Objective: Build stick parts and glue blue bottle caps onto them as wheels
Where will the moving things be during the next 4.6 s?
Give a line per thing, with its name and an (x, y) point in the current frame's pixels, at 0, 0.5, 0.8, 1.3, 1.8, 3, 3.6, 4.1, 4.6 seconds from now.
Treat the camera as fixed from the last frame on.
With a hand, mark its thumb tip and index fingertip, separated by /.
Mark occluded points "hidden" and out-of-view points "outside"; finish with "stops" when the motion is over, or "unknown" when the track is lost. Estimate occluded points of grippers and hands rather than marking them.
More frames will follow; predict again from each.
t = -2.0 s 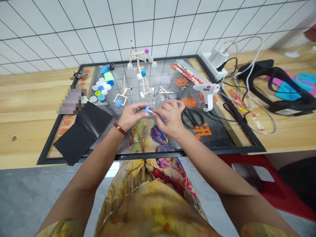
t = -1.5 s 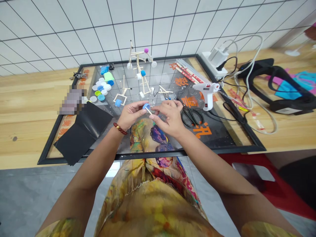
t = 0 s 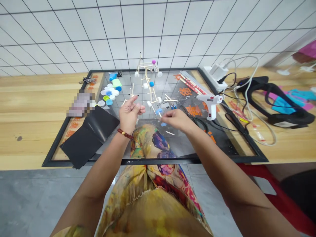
stick axle with two blue bottle caps: (161, 117) (162, 117) (163, 117) (163, 118) (157, 118) (162, 119) (161, 119) (153, 114) (151, 112)
left hand: (142, 103)/(138, 97) (149, 108)/(140, 103) (149, 108)/(139, 98) (151, 109)/(145, 105) (162, 117)/(160, 117) (164, 121)/(163, 120) (163, 121)/(161, 120) (157, 115)/(154, 112) (154, 111)/(152, 111)
right hand: (159, 121)/(163, 124) (158, 118)/(163, 121) (158, 119)/(162, 122) (159, 120)/(162, 123) (154, 124)/(160, 124) (160, 123)/(160, 114) (159, 123)/(159, 116) (212, 105)/(240, 100) (202, 99)/(202, 100)

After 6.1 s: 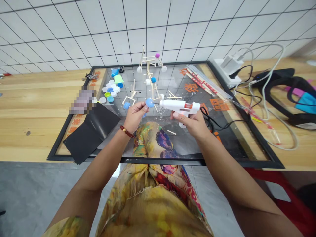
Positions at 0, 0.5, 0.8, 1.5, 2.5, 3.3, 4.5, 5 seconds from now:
stick axle with two blue bottle caps: (149, 105) (149, 106) (150, 106) (151, 106) (151, 106) (143, 104) stops
white hot glue gun: (182, 108) (183, 108) (183, 108) (184, 108) (185, 108) (185, 110) (175, 115) (175, 114)
left hand: (151, 106)/(149, 108) (149, 106)/(150, 108) (149, 105)/(150, 108) (150, 106)/(150, 108) (152, 106)/(151, 107) (142, 98)/(143, 103) (137, 99)/(138, 101) (137, 100)/(137, 102)
right hand: (173, 114)/(173, 117) (174, 113)/(175, 116) (174, 114)/(174, 113) (175, 115)/(173, 110) (175, 114)/(176, 110) (176, 116)/(175, 115) (167, 123)/(177, 123) (167, 122)/(177, 122)

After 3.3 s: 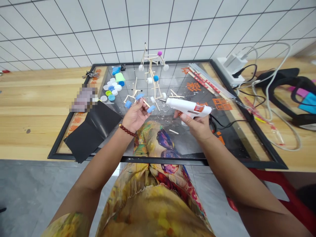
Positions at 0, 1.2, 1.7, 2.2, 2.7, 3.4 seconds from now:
white hot glue gun: (190, 109) (179, 114) stops
left hand: (144, 97)/(145, 102) (139, 98)/(140, 100) stops
right hand: (179, 115)/(178, 114) (170, 122)/(180, 122) (170, 121)/(180, 121) (169, 121)/(181, 122) (170, 120)/(181, 123) (171, 121)/(175, 120)

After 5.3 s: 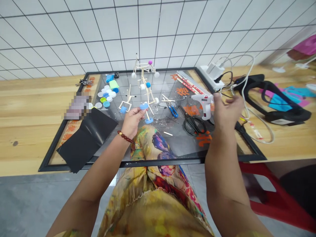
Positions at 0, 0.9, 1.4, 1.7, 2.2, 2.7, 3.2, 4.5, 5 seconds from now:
stick axle with two blue bottle caps: (147, 114) (156, 121) (157, 122) (156, 121) (156, 122) (151, 116) (160, 117) (161, 123) (154, 129)
left hand: (149, 109)/(147, 110) (163, 121)/(159, 121) (164, 122)/(161, 122) (161, 119)/(160, 122) (162, 119)/(160, 120) (153, 111)/(151, 112) (155, 112)/(152, 113) (158, 124)/(155, 105) (127, 117)/(128, 109)
right hand: (215, 94)/(227, 93) (157, 119)/(157, 117) (158, 122)/(158, 118) (158, 122)/(157, 116) (160, 121)/(156, 114) (156, 116)/(157, 117) (156, 118)/(159, 120) (160, 123)/(163, 127) (155, 129)/(155, 131)

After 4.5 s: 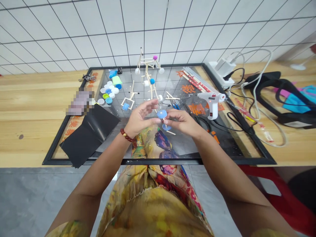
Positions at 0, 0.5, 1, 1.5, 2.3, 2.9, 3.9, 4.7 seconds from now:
stick axle with two blue bottle caps: (164, 121) (157, 127) (152, 129) (152, 129) (153, 129) (154, 127) (157, 128) (157, 128)
left hand: (161, 122)/(158, 102) (129, 114)/(131, 106) (128, 130)/(132, 129) (147, 134)/(145, 120) (146, 132)/(149, 125) (154, 130)/(159, 124) (153, 128)/(158, 130) (155, 128)/(158, 130)
right hand: (163, 121)/(166, 125) (157, 127)/(158, 130) (152, 123)/(154, 123) (157, 137)/(157, 125) (158, 133)/(157, 127) (159, 133)/(157, 127) (162, 134)/(159, 129) (161, 133)/(158, 127)

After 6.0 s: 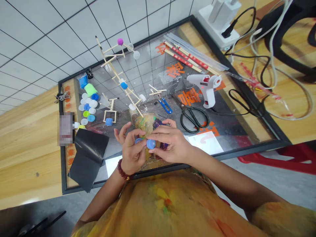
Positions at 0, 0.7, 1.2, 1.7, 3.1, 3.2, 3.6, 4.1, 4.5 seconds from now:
right hand: (150, 149)/(147, 142) (148, 149)/(146, 140) (148, 146)/(145, 138) (148, 147)/(145, 139) (149, 148)/(146, 141) (149, 149)/(147, 140) (150, 146)/(146, 140) (154, 142)/(145, 139) (151, 143)/(145, 137)

